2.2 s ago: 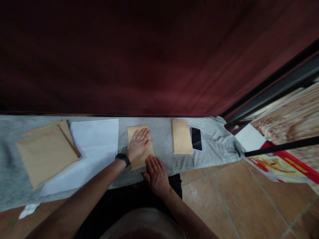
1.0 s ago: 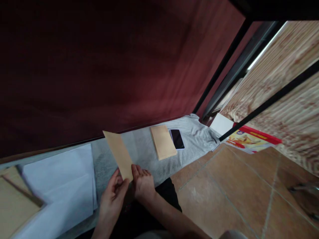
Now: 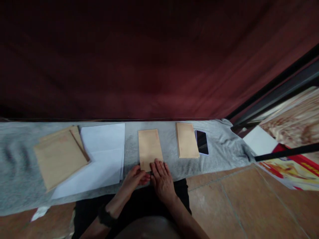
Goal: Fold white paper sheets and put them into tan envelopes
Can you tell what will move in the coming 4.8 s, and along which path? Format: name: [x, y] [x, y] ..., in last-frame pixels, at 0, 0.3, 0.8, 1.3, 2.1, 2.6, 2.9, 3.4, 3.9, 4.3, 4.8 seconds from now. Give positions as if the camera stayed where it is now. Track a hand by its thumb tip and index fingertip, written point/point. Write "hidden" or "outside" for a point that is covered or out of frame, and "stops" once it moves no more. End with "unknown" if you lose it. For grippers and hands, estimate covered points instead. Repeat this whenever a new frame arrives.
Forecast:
left hand: [148, 170]/[146, 172] [144, 161]/[145, 161] [156, 142]/[158, 134] [158, 154]/[162, 146] [158, 185]/[161, 170] [154, 192]/[157, 173] [150, 184]/[153, 171] [148, 172]/[154, 159] [152, 164]/[150, 163] [150, 167]/[147, 168] [155, 168]/[151, 170]
right hand: [153, 176]/[152, 164] [152, 177]/[151, 164] [152, 177]/[151, 164] [156, 180]/[151, 169] [159, 162]/[157, 153] [163, 164]/[163, 154] [164, 166]/[163, 160] [160, 164]/[160, 156] [157, 164]/[155, 163] [161, 163]/[161, 168] [162, 162]/[163, 165]

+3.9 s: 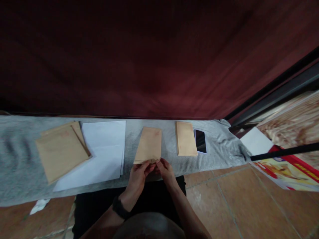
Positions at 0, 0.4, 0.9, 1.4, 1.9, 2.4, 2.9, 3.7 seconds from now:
tan envelope: [149, 145] [154, 146] [155, 146] [155, 148] [153, 145] [162, 138] [155, 149] [155, 148]
left hand: [152, 161]/[149, 159] [149, 163]/[147, 164] [155, 164]/[151, 166] [152, 165]/[150, 167] [155, 163]/[152, 161] [161, 165]/[160, 159] [154, 164]/[153, 162] [161, 161]/[165, 152]
right hand: [157, 160]/[154, 160] [160, 160]/[160, 165] [161, 159]/[162, 162] [164, 158]/[162, 162] [158, 169]/[155, 161] [173, 159]/[173, 161] [165, 164]/[167, 166] [165, 164]/[164, 168]

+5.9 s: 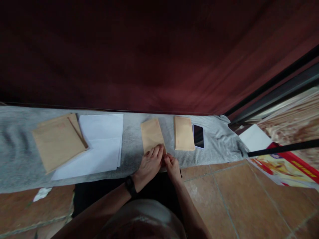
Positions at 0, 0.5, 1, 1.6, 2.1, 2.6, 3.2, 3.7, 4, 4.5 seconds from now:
tan envelope: [153, 137] [150, 139] [147, 140] [147, 141] [147, 140] [147, 140] [147, 141] [148, 139] [165, 133] [182, 135]
left hand: [158, 158]/[165, 147] [152, 154]/[145, 143] [145, 160]/[141, 153] [154, 135]/[157, 128] [157, 158]/[160, 148] [153, 175]/[154, 158] [141, 171]/[141, 158] unknown
right hand: [164, 155]/[161, 160] [150, 154]/[147, 148] [158, 167]/[153, 157] [158, 165]/[153, 157] [157, 165]/[153, 158] [159, 166]/[154, 158] [160, 166]/[157, 157] [156, 165]/[155, 153] [166, 154]/[163, 158] [180, 149]/[178, 152]

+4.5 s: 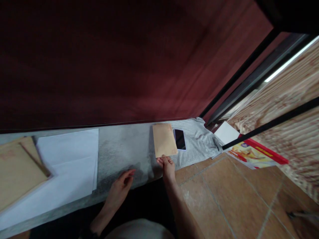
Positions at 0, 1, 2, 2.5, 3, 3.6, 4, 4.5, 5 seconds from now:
white paper sheet: [61, 170] [61, 170] [65, 169] [63, 169] [118, 163] [125, 157] [129, 154] stops
left hand: [132, 177]/[135, 172] [129, 180]/[134, 175] [93, 194]/[84, 184] [79, 192]/[85, 189] [140, 181]/[144, 180] [122, 180]/[126, 170] [121, 175]/[125, 165] [129, 160]/[131, 150] [126, 162]/[122, 151]
right hand: [162, 155]/[162, 158] [165, 154]/[163, 157] [156, 166]/[154, 164] [155, 165]/[154, 163] [139, 167]/[139, 167] [144, 161]/[145, 154] [147, 161]/[146, 153] [132, 156]/[131, 149] [129, 147]/[129, 140]

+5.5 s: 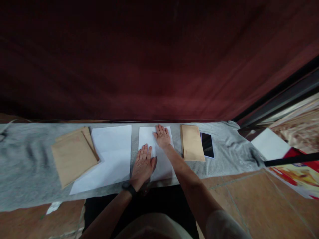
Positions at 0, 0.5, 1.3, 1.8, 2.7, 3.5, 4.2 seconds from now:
white paper sheet: [156, 151] [156, 152] [156, 152] [156, 152] [155, 154] [155, 160] [153, 160]
left hand: [154, 159]/[151, 147] [153, 159]/[151, 147] [145, 188]/[144, 171] [146, 185]/[151, 174] [141, 185]/[150, 177] [129, 184]/[142, 177] [136, 175]/[136, 179]
right hand: [154, 133]/[155, 126] [157, 155]/[157, 145] [168, 169]/[168, 158] [169, 174]/[168, 162] [172, 179]/[168, 168] [177, 179]/[170, 174] [175, 170]/[171, 168]

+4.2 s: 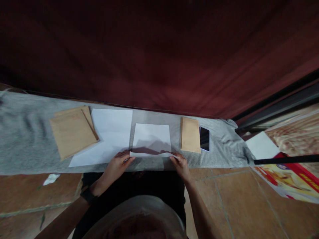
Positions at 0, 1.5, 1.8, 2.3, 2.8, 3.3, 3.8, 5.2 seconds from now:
white paper sheet: [152, 145] [153, 144] [153, 144] [153, 144] [154, 143] [155, 140] stops
left hand: [134, 157]/[133, 160] [163, 140]/[165, 132] [160, 132]/[159, 123] [153, 147]/[155, 138] [147, 172]/[152, 159] [137, 163]/[150, 155] [139, 162]/[150, 153] [158, 129]/[156, 121]
right hand: [171, 157]/[168, 155] [170, 161]/[165, 150] [167, 164]/[165, 149] [165, 164]/[165, 149] [168, 162]/[166, 149] [169, 157]/[167, 147] [164, 148]/[161, 138] [153, 131]/[154, 122]

